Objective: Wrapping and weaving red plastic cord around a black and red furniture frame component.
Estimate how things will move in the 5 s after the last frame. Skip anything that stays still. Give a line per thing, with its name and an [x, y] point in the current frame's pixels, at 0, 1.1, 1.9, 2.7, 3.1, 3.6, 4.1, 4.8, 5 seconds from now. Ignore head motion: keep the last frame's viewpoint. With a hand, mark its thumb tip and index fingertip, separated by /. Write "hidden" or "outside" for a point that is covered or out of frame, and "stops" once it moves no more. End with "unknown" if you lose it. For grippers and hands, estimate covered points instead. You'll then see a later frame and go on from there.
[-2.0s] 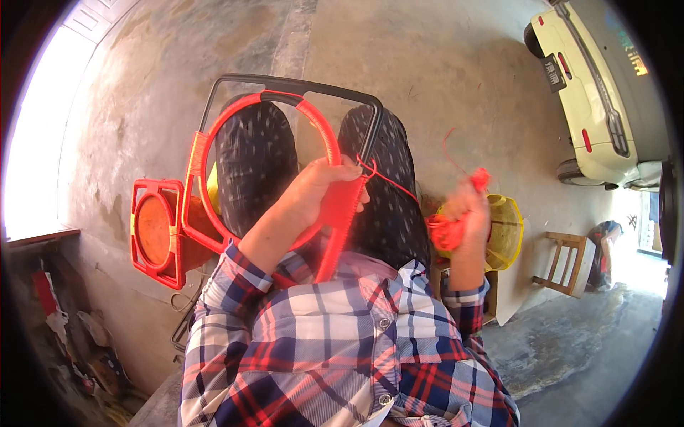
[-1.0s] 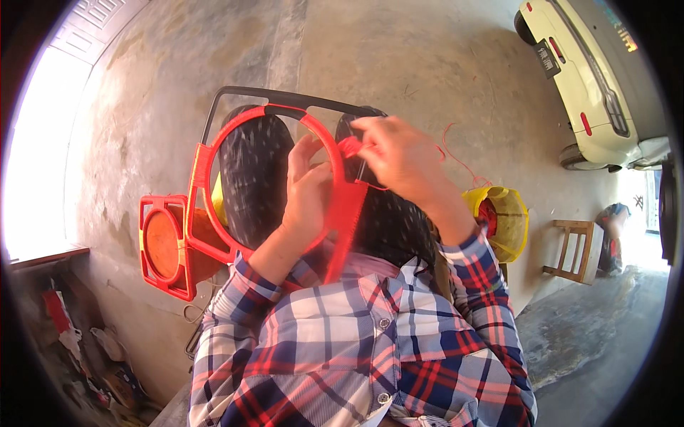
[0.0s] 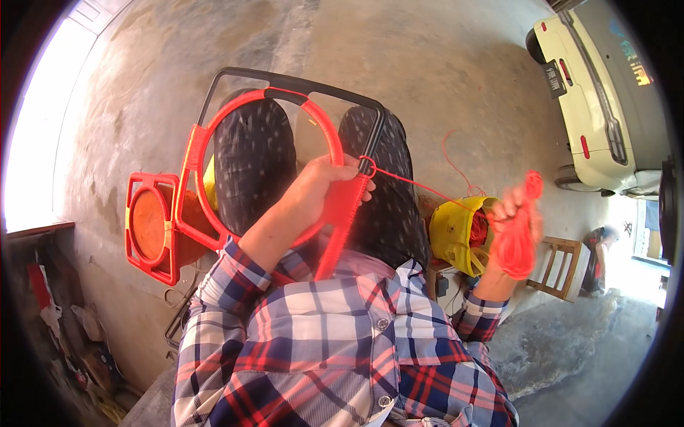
black metal frame partly wrapped in red cord: [278, 175] [283, 171] [285, 168] [280, 172] [291, 171] [290, 169] [284, 170] stops
bundle of red plastic cord: [519, 230] [480, 214] [382, 134] [457, 215] [365, 157] [383, 128] [400, 209] [488, 243] [460, 278]
left hand: [351, 163]/[363, 165] [364, 167]/[363, 178] [369, 177]/[365, 183] [358, 170]/[363, 168] [348, 163]/[354, 132] [357, 160]/[374, 164] [367, 170]/[366, 178] stops
right hand: [531, 203]/[521, 190] [494, 204]/[488, 191] [400, 163]/[408, 146] [471, 188]/[462, 192] [367, 153]/[375, 134] [390, 175]/[394, 166] [478, 230]/[476, 229] [517, 267]/[512, 262] [523, 296]/[507, 279]

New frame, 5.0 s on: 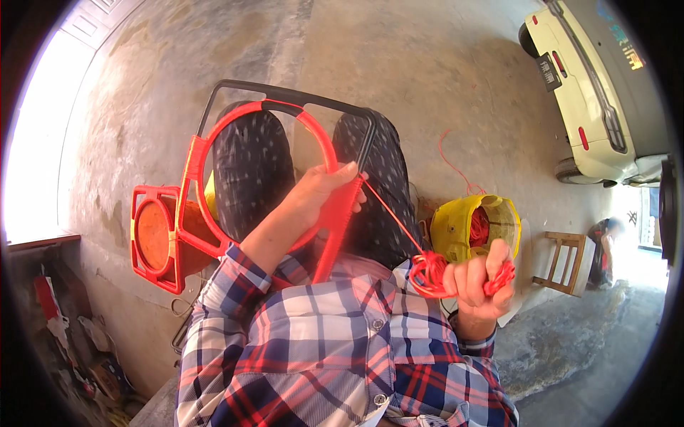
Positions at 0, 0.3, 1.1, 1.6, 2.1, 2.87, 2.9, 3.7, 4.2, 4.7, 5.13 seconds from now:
bundle of red plastic cord: [454, 275] [578, 258] [385, 148] [503, 239] [419, 202] [358, 162] [364, 158] [517, 241] [409, 193] [412, 204] [352, 141]
left hand: [357, 169]/[361, 178] [348, 165]/[349, 170] [363, 178]/[357, 186] [357, 172]/[350, 181] [360, 171]/[359, 181] [337, 166]/[344, 140] [338, 166]/[349, 142] [354, 173]/[354, 181] [357, 170]/[358, 177] [345, 163]/[343, 170] [350, 165]/[350, 170]
right hand: [521, 290]/[504, 274] [603, 270]/[597, 243] [375, 144]/[377, 129] [514, 211]/[509, 221] [399, 199]/[402, 210] [362, 157]/[364, 144] [365, 153]/[370, 140] [537, 225]/[532, 216] [392, 194]/[397, 200] [410, 209]/[402, 187] [358, 152]/[357, 109]

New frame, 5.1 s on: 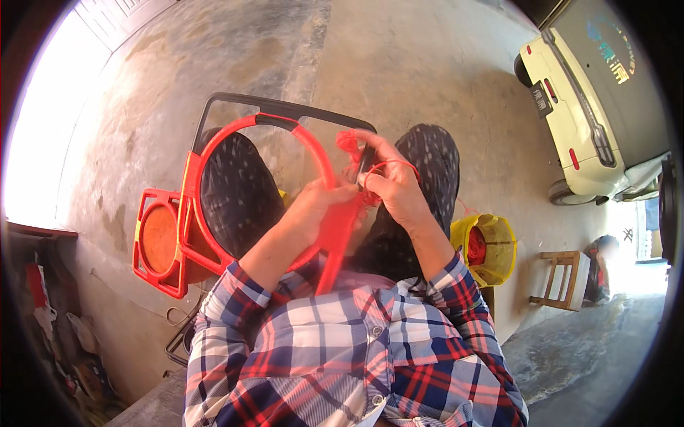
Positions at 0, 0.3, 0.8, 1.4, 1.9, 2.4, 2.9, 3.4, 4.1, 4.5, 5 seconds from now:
black metal frame partly wrapped in red cord: [275, 192] [275, 191] [272, 190] [266, 196] [275, 189] [272, 190] [270, 192] [269, 191] [262, 194] [247, 180] [201, 204]
bundle of red plastic cord: [357, 162] [363, 161] [378, 256] [439, 265] [367, 186] [354, 152] [373, 171] [470, 221] [485, 215] [496, 225] [407, 209]
left hand: [354, 184]/[354, 189] [359, 187]/[356, 192] [352, 185]/[352, 191] [340, 179]/[343, 185] [328, 175]/[322, 148] [325, 173]/[347, 167] [333, 177]/[350, 175] [348, 181]/[351, 189] [341, 175]/[341, 181] [296, 162]/[298, 166] [203, 185]/[231, 180]
right hand: [362, 172]/[362, 134] [361, 164]/[358, 150] [406, 241]/[405, 235] [445, 239]/[441, 238] [366, 164]/[369, 159] [379, 186]/[385, 179] [406, 191]/[405, 188] [479, 193]/[475, 185] [501, 189]/[493, 187] [499, 211]/[490, 203] [398, 220]/[388, 205]

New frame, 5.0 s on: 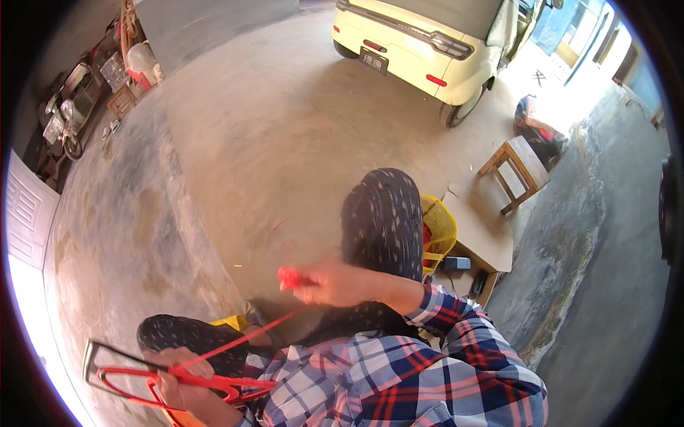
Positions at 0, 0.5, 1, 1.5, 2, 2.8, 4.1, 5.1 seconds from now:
black metal frame partly wrapped in red cord: [166, 381] [172, 397] [177, 403] [184, 382] [178, 372] [174, 352] [179, 337] [184, 322]
bundle of red plastic cord: [297, 280] [303, 303] [303, 308] [311, 321] [306, 312] [303, 308] [300, 306] [299, 305]
left hand: [158, 370]/[169, 356] [234, 405]/[228, 386] [248, 406]/[245, 388] [254, 395]/[247, 373] [253, 375]/[242, 353] [244, 349]/[237, 327] [227, 331]/[224, 312] [218, 325]/[219, 311]
right hand: [295, 295]/[283, 287] [306, 317]/[305, 308] [309, 320]/[307, 310] [316, 328]/[319, 318] [313, 320]/[313, 309] [310, 318]/[309, 307] stops

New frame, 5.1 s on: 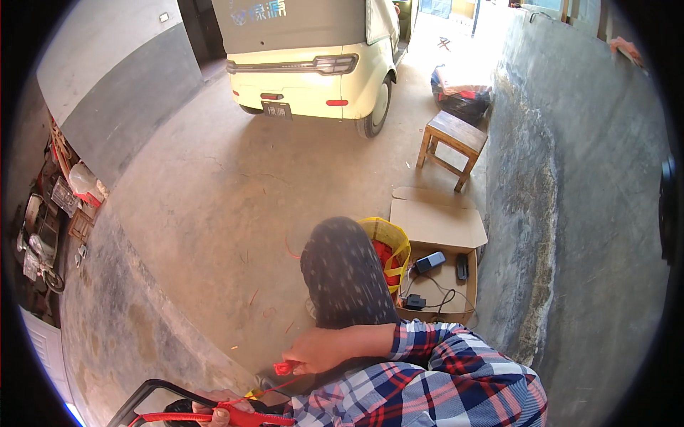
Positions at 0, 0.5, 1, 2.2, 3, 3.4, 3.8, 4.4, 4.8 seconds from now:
left hand: [219, 407]/[216, 396] [221, 411]/[217, 396] [220, 410]/[218, 395] [222, 409]/[218, 395] [218, 398]/[215, 388] stops

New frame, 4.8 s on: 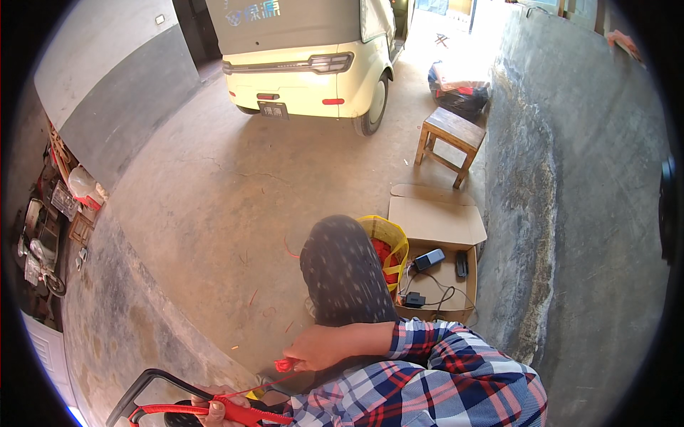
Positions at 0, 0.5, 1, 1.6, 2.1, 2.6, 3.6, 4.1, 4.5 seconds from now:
black metal frame partly wrapped in red cord: [190, 408] [188, 411] [188, 413] [187, 417] [186, 422] outside outside outside outside
left hand: [214, 397]/[211, 386] [218, 407]/[213, 394] [218, 408]/[215, 393] [217, 406]/[209, 392] [219, 410]/[202, 393] [215, 422]/[206, 410] outside/[221, 424] outside/[223, 424] outside/[223, 418]

